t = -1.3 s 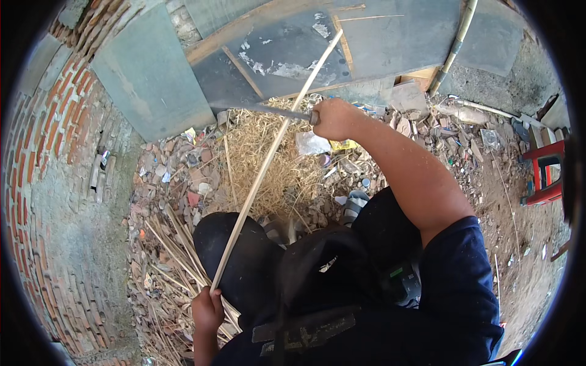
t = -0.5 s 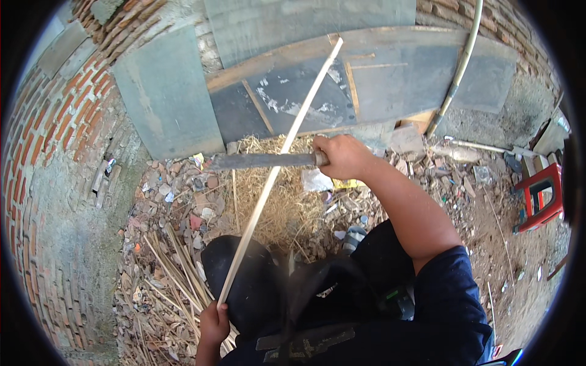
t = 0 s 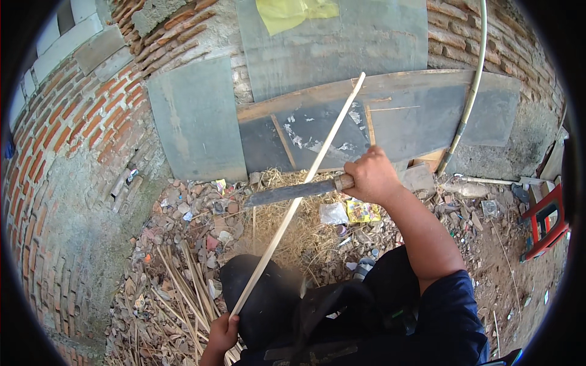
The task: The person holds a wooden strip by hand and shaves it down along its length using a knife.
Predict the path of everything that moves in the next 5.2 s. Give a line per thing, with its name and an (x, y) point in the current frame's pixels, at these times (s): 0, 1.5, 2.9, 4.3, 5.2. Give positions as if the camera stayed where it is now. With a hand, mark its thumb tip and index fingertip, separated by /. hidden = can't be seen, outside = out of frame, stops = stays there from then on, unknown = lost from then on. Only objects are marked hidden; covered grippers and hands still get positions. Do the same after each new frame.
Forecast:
long knife with wooden handle: (300, 190) (295, 189) (284, 221) (291, 193) (312, 167)
right hand: (352, 189)/(354, 177) (342, 196)/(342, 191) (335, 208)/(336, 204) (340, 200)/(341, 197) (360, 186)/(358, 179)

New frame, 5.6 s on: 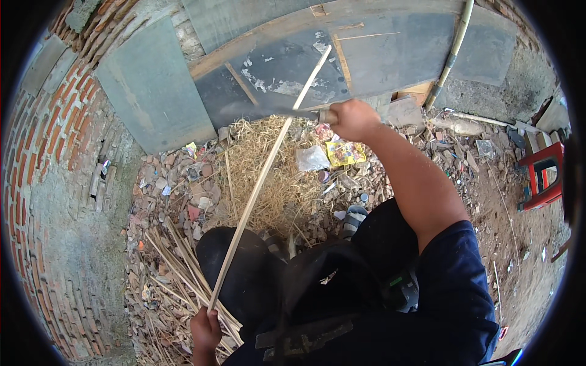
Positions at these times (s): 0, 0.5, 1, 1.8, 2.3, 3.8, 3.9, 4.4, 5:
long pale wooden strip: (264, 174) (252, 169) (260, 170) (261, 173) (256, 171) (256, 175) (256, 171) (258, 171) (269, 177)
long knife with wooden handle: (279, 112) (272, 125) (284, 98) (244, 194) (240, 200) (261, 153) (275, 122) (269, 135) (294, 92)
right hand: (335, 123)/(336, 119) (323, 139)/(323, 135) (329, 127)/(328, 121) (304, 171)/(301, 165) (297, 177)/(298, 170) (312, 161)/(308, 154) (321, 147)/(319, 141) (322, 147)/(314, 145) (334, 125)/(333, 121)

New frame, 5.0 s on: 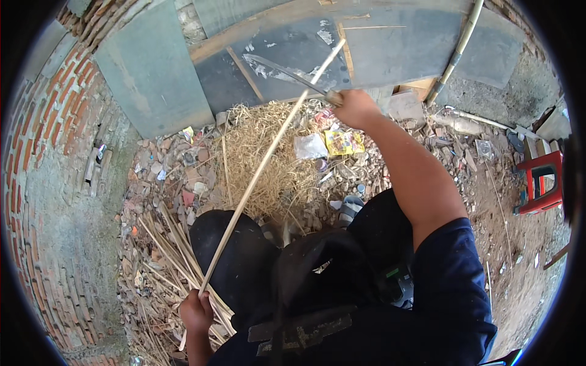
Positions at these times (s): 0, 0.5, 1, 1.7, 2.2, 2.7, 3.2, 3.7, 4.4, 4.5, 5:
long pale wooden strip: (266, 162) (265, 156) (265, 139) (248, 139) (267, 140) (279, 130) (277, 129) (273, 141) (266, 154) stops
long knife with wooden handle: (295, 77) (254, 141) (265, 105) (335, 37) (325, 36) (327, 32) (252, 48) (240, 100) (257, 127) (255, 133) (245, 145)
left hand: (204, 292)/(201, 297) (204, 291)/(202, 300) (208, 291)/(207, 297) (205, 291)/(209, 301) (206, 291)/(206, 299) (207, 283)/(198, 281) (212, 287)/(209, 293) (215, 296)/(216, 303) stops
right hand: (335, 112)/(333, 108) (317, 131)/(314, 123) (334, 97)/(336, 91) (328, 82)/(332, 79) (312, 87)/(307, 82) (310, 93)/(304, 86) (292, 124)/(288, 112) (298, 133)/(299, 121) (324, 129)/(323, 120) (323, 131)/(321, 122) (315, 137)/(312, 128)

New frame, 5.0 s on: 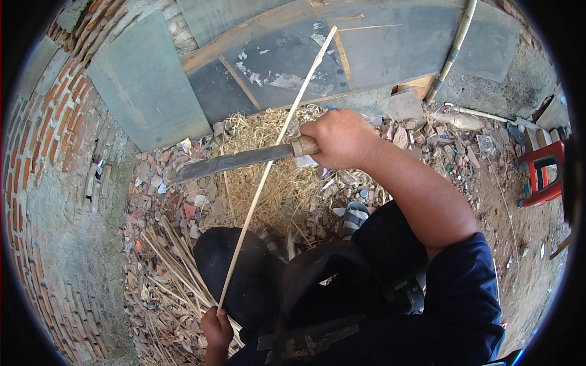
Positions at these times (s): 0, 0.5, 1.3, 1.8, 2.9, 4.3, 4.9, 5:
long pale wooden strip: (269, 167) (264, 169) (257, 171) (265, 173) (258, 175) (268, 173) (271, 171) (268, 167)
long knife with wooden handle: (247, 158) (245, 158) (269, 114) (280, 103) (241, 166) (250, 169) (238, 193) (244, 166)
right hand: (320, 147)/(317, 138) (310, 155)/(311, 151) (329, 138)/(328, 133) (331, 133)/(332, 130) (306, 165)/(305, 160) (311, 159)/(312, 157) (308, 170)/(308, 166) (314, 164)/(314, 160)

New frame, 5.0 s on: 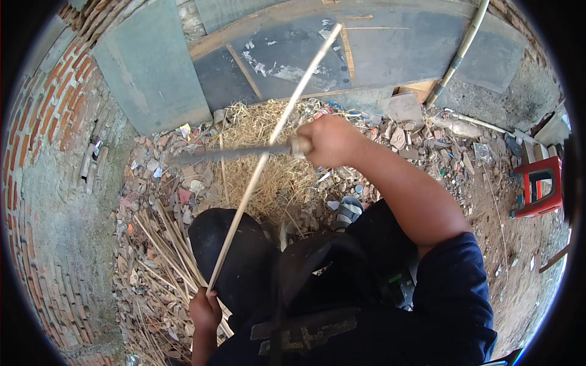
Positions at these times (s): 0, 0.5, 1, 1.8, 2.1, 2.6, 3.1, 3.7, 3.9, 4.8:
long pale wooden strip: (265, 156) (255, 161) (261, 158) (261, 160) (260, 164) (252, 153) (255, 157) (253, 162) (254, 159) (259, 158)
long knife with wooden handle: (243, 152) (257, 127) (274, 106) (237, 183) (274, 94) (237, 168) (230, 187) (259, 102) (248, 131) (290, 92)
right hand: (311, 153)/(311, 150) (315, 138)/(315, 134) (325, 125)/(325, 121) (301, 160)/(300, 155) (319, 123)/(325, 113) (288, 167)/(296, 149) (277, 177)/(291, 156) (299, 137)/(312, 129) (290, 148)/(305, 138) (319, 109)/(336, 107)

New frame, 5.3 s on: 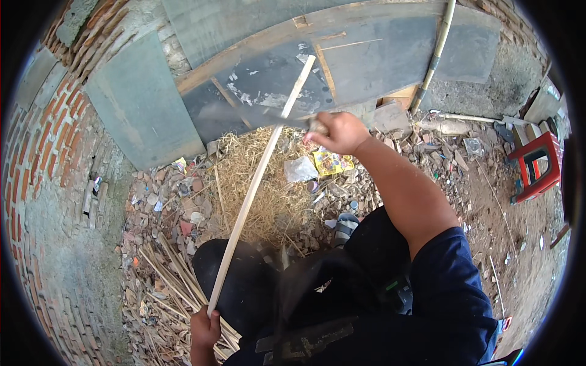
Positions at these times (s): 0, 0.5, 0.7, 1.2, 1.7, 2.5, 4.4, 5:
long pale wooden strip: (255, 182) (256, 191) (262, 192) (271, 203) (268, 189) (258, 184) (247, 179) (247, 187)
long knife with wooden handle: (270, 119) (271, 126) (283, 121) (293, 116) (274, 113) (273, 118) (233, 190) (224, 199)
right hand: (310, 137)/(322, 126) (310, 139)/(328, 131) (318, 138)/(333, 130) (324, 133)/(340, 128) (318, 133)/(332, 123) (310, 138)/(323, 127) (274, 189)/(292, 172) (263, 206)/(280, 187)

